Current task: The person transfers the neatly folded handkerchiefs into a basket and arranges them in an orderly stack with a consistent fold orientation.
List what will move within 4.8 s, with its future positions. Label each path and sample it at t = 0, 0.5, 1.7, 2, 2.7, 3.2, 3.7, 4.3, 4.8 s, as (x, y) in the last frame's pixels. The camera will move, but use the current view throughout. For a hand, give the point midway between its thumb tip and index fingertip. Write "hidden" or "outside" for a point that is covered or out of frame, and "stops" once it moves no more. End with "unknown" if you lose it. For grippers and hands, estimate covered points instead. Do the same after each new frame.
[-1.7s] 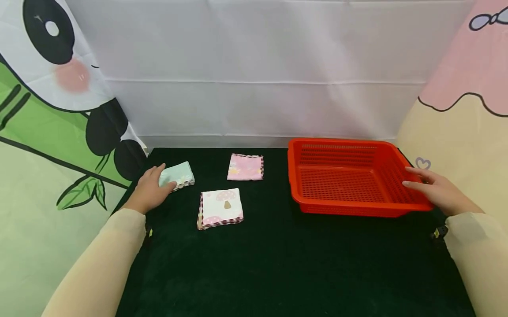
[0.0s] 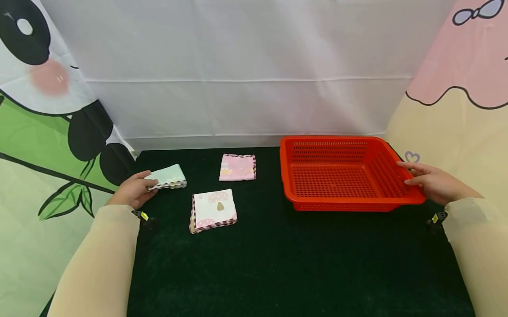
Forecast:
mint green folded handkerchief: (167, 177) (168, 179) (190, 165) (209, 164) (251, 169) (276, 168) (302, 165) (314, 158) (320, 161)
left hand: (149, 176) (151, 178) (173, 157) (192, 155) (233, 160) (258, 158) (284, 154) (299, 146) (306, 146)

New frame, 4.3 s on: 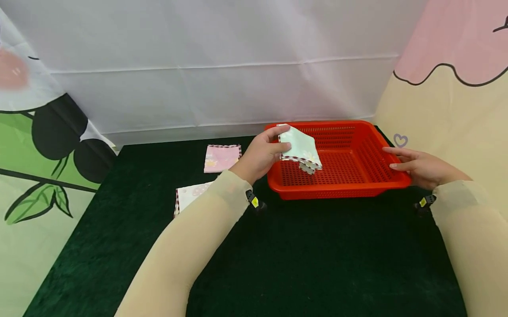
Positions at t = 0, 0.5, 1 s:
mint green folded handkerchief: (299, 147) (305, 150) (310, 148)
left hand: (284, 135) (291, 135) (297, 133)

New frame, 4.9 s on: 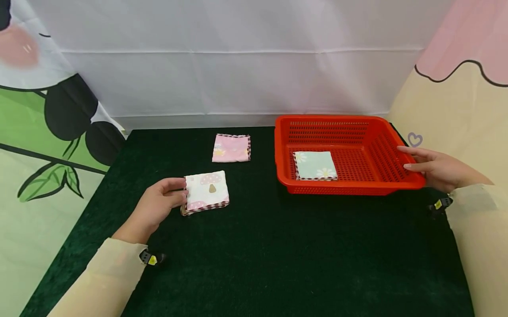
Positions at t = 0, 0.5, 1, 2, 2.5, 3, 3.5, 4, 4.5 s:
white patterned folded handkerchief: (206, 192) (206, 192) (206, 192) (206, 193) (208, 192) (207, 190) (207, 187) (214, 185) (237, 191)
left hand: (180, 187) (171, 185) (170, 183) (185, 182) (187, 180) (187, 177) (188, 174) (193, 171) (205, 173)

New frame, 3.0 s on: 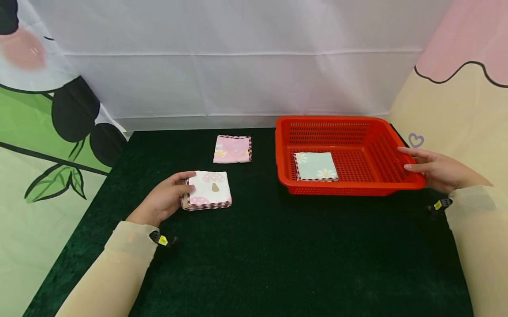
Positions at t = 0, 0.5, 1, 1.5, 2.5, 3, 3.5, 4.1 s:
white patterned folded handkerchief: (208, 190) (208, 187) (213, 185) (229, 188) (265, 184) (286, 174) (301, 166) (309, 156)
left hand: (189, 178) (189, 175) (194, 172) (206, 174) (240, 169) (261, 157) (276, 149) (289, 140)

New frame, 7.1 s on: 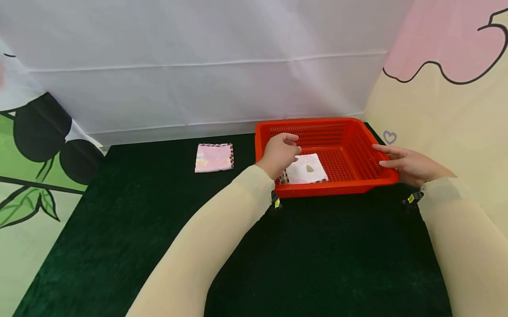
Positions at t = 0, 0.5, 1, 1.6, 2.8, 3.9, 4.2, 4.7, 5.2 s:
left hand: (293, 143) (287, 147) (264, 148) (202, 142) (188, 153) (202, 150) (199, 152) (199, 147) (200, 145)

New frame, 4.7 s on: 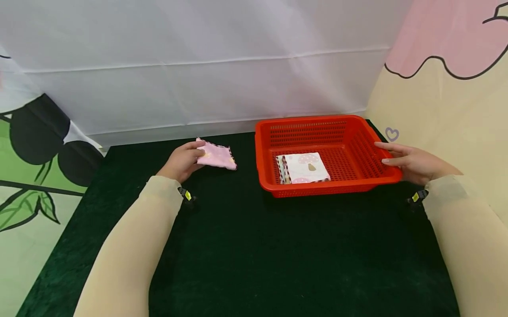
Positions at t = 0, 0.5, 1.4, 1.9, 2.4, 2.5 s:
pink folded handkerchief: (215, 155) (216, 153) (224, 144) (244, 138) (277, 138) (281, 138)
left hand: (199, 146) (200, 145) (207, 133) (227, 126) (259, 125) (264, 124)

